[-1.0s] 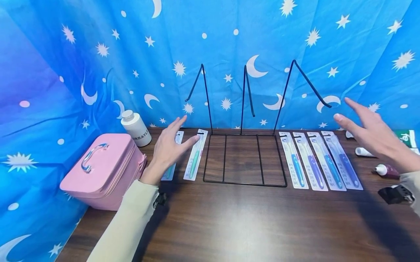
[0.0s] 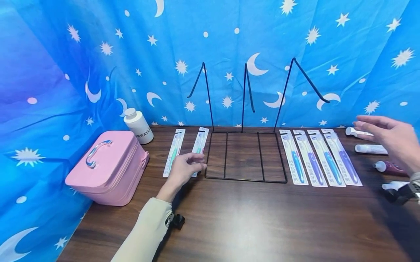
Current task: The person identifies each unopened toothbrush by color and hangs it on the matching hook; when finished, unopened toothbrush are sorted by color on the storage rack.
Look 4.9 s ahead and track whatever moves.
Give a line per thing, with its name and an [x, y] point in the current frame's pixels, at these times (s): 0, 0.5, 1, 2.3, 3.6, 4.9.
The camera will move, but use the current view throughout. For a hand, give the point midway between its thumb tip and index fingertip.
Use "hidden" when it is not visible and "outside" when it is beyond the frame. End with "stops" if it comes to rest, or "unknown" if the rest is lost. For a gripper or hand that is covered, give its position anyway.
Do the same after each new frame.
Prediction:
packaged purple toothbrush: [341, 156] [341, 156] [341, 156] [339, 156] [355, 127] [327, 140]
left hand: [207, 162] [210, 167] [210, 170] stops
right hand: [358, 120] [354, 133] [345, 138] [339, 140] [369, 106] [342, 125]

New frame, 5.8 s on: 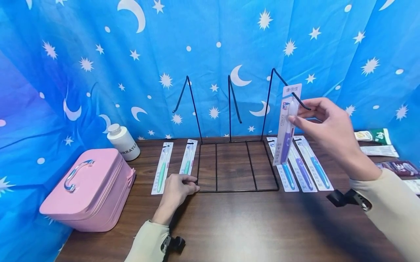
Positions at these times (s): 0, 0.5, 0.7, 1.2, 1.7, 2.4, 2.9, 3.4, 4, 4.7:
packaged purple toothbrush: [287, 125] [278, 108] [275, 104] [274, 99] stops
packaged blue toothbrush: [313, 163] [313, 163] [313, 163] [313, 163] [313, 163] [315, 160] [317, 150] [320, 130] [331, 118] [261, 152]
right hand: [299, 113] [287, 96] [285, 93] [293, 97] [315, 130] [314, 144] [322, 128] [328, 115] [351, 103] [276, 134]

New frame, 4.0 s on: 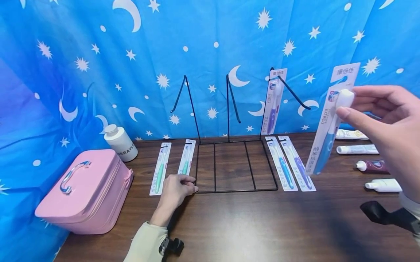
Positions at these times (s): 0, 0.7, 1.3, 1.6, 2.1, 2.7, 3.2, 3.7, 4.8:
packaged blue toothbrush: [331, 120] [263, 152] [242, 155] [239, 154] [231, 131] [229, 112] stops
right hand: [349, 103] [275, 134] [251, 138] [247, 137] [239, 118] [235, 101] [238, 99] [263, 112] [299, 134]

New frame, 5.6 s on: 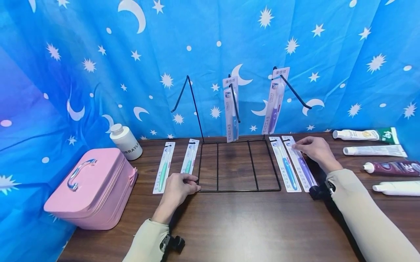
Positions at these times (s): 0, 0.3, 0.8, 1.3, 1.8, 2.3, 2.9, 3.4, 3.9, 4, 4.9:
packaged purple toothbrush: [300, 164] [301, 164] [304, 160] [309, 149] [309, 132] [322, 133] [310, 145] [308, 147] [296, 133] [293, 129] [279, 109]
right hand: [298, 145] [299, 146] [303, 139] [311, 126] [322, 114] [339, 112] [325, 125] [320, 126] [308, 117] [305, 114] [289, 95]

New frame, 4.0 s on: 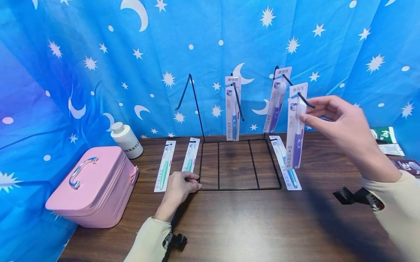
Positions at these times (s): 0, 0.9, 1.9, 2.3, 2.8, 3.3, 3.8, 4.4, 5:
packaged purple toothbrush: [296, 127] [280, 108] [280, 102] stops
packaged blue toothbrush: [284, 164] [284, 164] [284, 164] [284, 164] [284, 164] [286, 161] [287, 160] [296, 155] [318, 134]
right hand: [307, 112] [291, 94] [301, 105] [293, 121] [284, 138] [285, 142] [286, 142] [297, 133] [328, 113]

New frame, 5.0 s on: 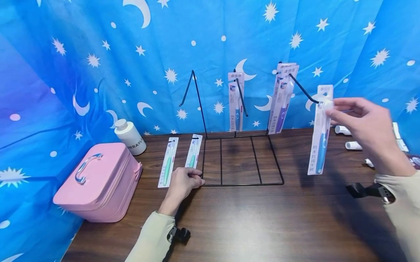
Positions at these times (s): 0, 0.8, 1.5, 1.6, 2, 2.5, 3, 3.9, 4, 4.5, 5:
packaged blue toothbrush: [321, 130] [298, 137] [253, 150] [253, 149] [249, 141] [242, 127] [238, 112] [237, 108] stops
right hand: [332, 109] [311, 117] [259, 131] [259, 131] [255, 126] [249, 111] [245, 98] [256, 109] [261, 117] [283, 145] [282, 161]

